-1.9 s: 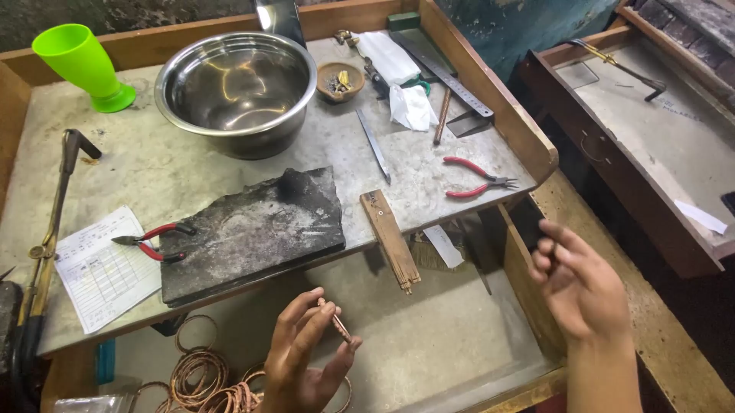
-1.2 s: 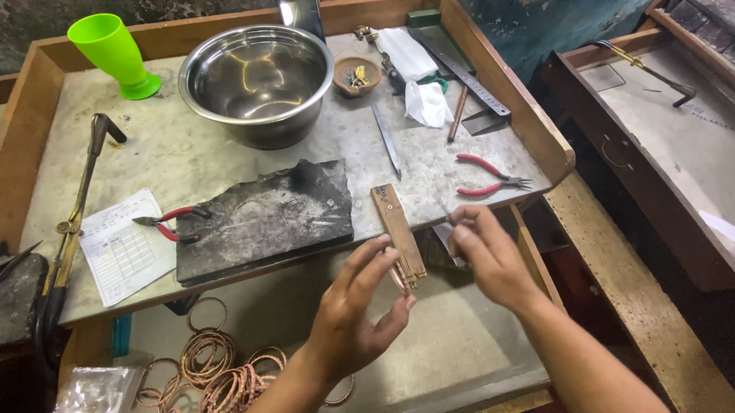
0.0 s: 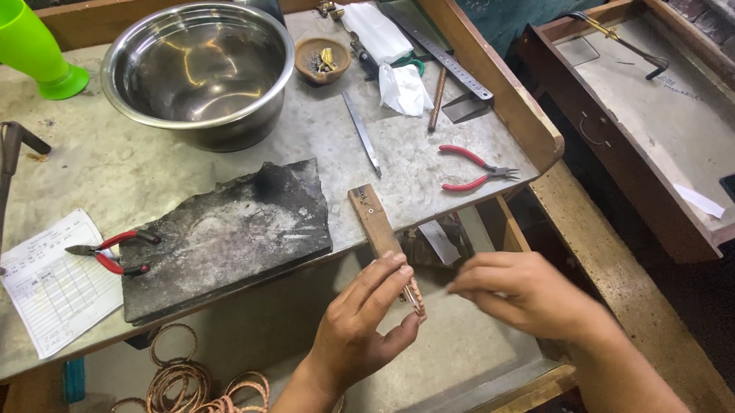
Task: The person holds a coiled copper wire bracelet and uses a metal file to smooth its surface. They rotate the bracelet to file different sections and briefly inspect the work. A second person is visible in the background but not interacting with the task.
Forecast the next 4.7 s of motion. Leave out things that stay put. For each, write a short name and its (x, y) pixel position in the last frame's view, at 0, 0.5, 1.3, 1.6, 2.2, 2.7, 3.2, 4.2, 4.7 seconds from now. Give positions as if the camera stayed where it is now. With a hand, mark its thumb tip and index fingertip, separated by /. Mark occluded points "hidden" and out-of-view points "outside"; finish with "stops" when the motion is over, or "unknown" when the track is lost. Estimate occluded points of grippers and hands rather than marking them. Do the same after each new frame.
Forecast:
coiled copper bracelet: (413, 297) (412, 292) (413, 292) (412, 291) (410, 288) (408, 280) stops
thin metal needle file: (442, 294) (427, 287) (449, 297) (446, 301) (442, 292) (440, 278) (439, 281) (442, 290) (420, 275)
left hand: (415, 308)/(410, 273) (418, 308)/(406, 266) (419, 309)/(404, 264) (422, 314)/(403, 263) (421, 313)/(399, 263) (415, 299)/(399, 253) stops
right hand: (465, 295)/(448, 292) (439, 288)/(424, 283) (466, 299)/(450, 295) (464, 303)/(452, 300) (454, 296)/(441, 284) (452, 277)/(445, 272) (453, 284)/(439, 279) (456, 291)/(448, 289) (426, 277)/(419, 270)

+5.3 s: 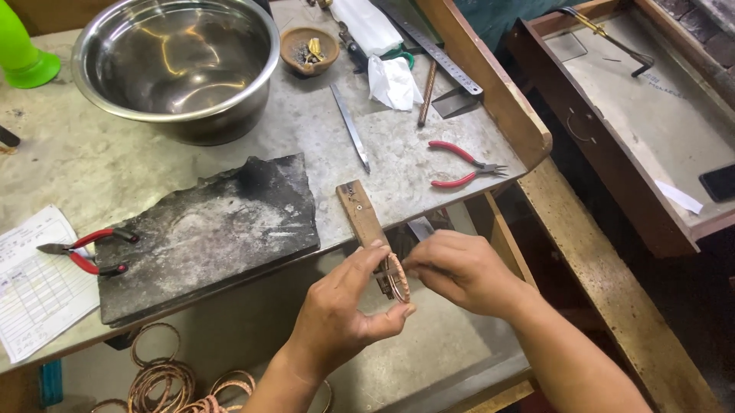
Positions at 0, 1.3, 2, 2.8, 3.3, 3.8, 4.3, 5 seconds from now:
coiled copper bracelet: (396, 279) (425, 346) (404, 323) (372, 288) (373, 281) stops
thin metal needle file: (407, 272) (431, 304) (457, 271) (543, 282) (584, 236) (690, 157) (678, 158) (611, 180)
left hand: (406, 306)/(385, 252) (424, 362)/(423, 334) (404, 336)/(401, 316) (386, 313)/(384, 297) (385, 306)/(384, 300) stops
right hand: (414, 271)/(408, 268) (411, 316)/(418, 328) (435, 287)/(435, 291) (538, 276)/(519, 258) (578, 242)/(565, 217) (673, 177)/(658, 161) (671, 178)/(655, 161) (580, 207)/(554, 186)

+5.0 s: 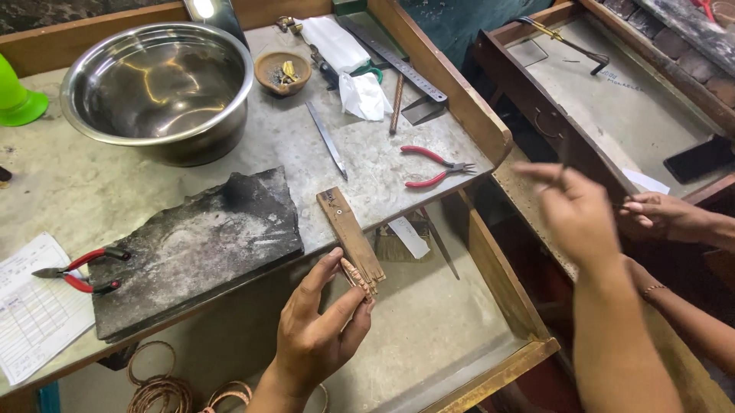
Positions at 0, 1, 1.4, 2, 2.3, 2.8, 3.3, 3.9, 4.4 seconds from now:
coiled copper bracelet: (356, 279) (360, 280) (376, 290) (383, 282) (401, 282) (398, 296) (392, 293) stops
thin metal needle file: (563, 166) (421, 227) (427, 259) (424, 296) (440, 289) (424, 286) (430, 284) (459, 302) (467, 310)
left hand: (365, 299)/(364, 291) (374, 301)/(366, 291) (384, 306)/(355, 285) (381, 297)/(369, 285) (384, 308)/(380, 289) (391, 324)/(392, 317) (377, 316)/(379, 301) (362, 304)/(364, 285) (375, 299)/(370, 281)
right hand: (539, 193)/(515, 176) (427, 236)/(417, 228) (416, 261)/(405, 254) (395, 298)/(390, 290) (408, 274)/(392, 271) (401, 282)/(382, 279) (404, 281)/(389, 273) (411, 289)/(403, 273) (422, 298)/(411, 290)

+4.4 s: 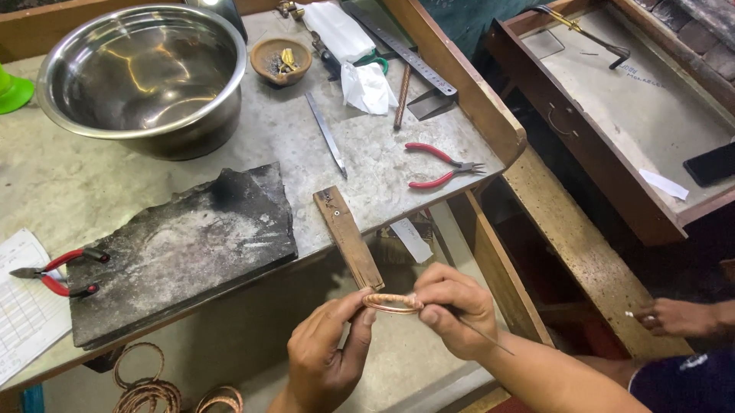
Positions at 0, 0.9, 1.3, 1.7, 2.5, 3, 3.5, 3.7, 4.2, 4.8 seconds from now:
coiled copper bracelet: (393, 303) (473, 332) stops
coiled copper bracelet: hidden outside outside (344, 372) (342, 354) (333, 357) (327, 356) (323, 362) (321, 369) (337, 364)
thin metal needle file: (473, 329) (477, 299) (425, 325) (370, 322) (414, 343) (407, 348) (389, 346) (382, 348) (376, 358) (405, 319)
left hand: (373, 313)/(367, 293) (328, 354)/(315, 345) (282, 402)/(283, 397) (321, 360)/(328, 341) (337, 382)/(331, 362) (336, 382)/(330, 362) (330, 369)/(324, 350) (332, 370)/(325, 352) (328, 369)/(320, 361) (315, 358)/(320, 332)
right hand: (424, 314)/(412, 304) (482, 310)/(479, 297) (458, 324)/(429, 320) (352, 345)/(355, 338) (365, 354)/(356, 346) (360, 359)/(355, 353) (354, 355)/(345, 347) (350, 355)/(342, 348) (342, 368)/(334, 358) (368, 333)/(342, 319)

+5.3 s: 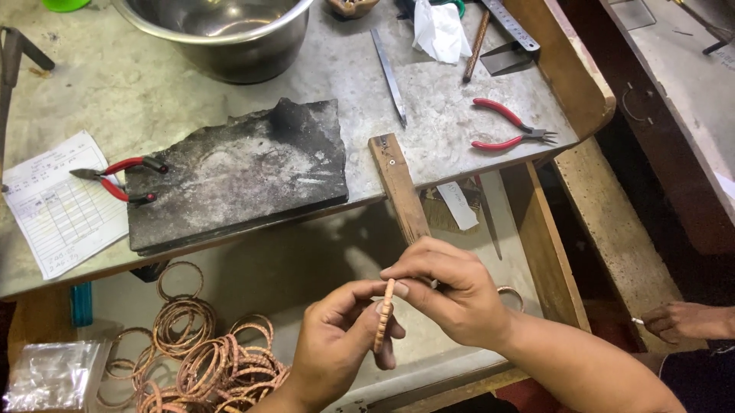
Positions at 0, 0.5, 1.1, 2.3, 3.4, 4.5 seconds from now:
coiled copper bracelet: (385, 315) (402, 310) (429, 245) (430, 239) stops
thin metal needle file: (434, 283) (462, 282) (495, 219) (537, 252) (568, 309) (568, 309)
left hand: (383, 309)/(394, 289) (420, 363)/(371, 250) (437, 261)/(444, 234) (449, 266)/(438, 222) (446, 267)/(434, 215) (447, 266)/(433, 213)
right hand: (394, 287)/(385, 275) (411, 280)/(401, 262) (526, 249)/(510, 239) (565, 294)/(552, 280) (636, 297)/(634, 296) outside

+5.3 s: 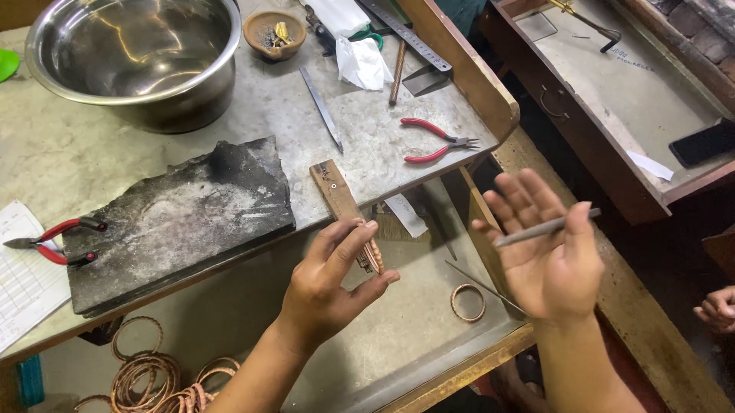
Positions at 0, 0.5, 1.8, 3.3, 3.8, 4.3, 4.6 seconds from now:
thin metal needle file: (496, 293) (496, 293) (496, 293) (496, 293) (496, 293) (499, 281) (421, 244)
thick grey metal rod tool: (547, 227) (492, 267) (539, 213) hidden hidden hidden hidden
left hand: (394, 274)/(372, 228) (395, 274)/(372, 227) (394, 274)/(372, 229) (396, 273)/(371, 226) (398, 276)/(374, 228) (400, 278)/(379, 241) (397, 273)/(383, 245)
right hand: (582, 198)/(523, 175) (526, 230)/(453, 220) (553, 197)/(513, 200) (720, 241)/(717, 250) (536, 274)/(533, 249) (501, 289)/(493, 278) (440, 260)/(430, 247)

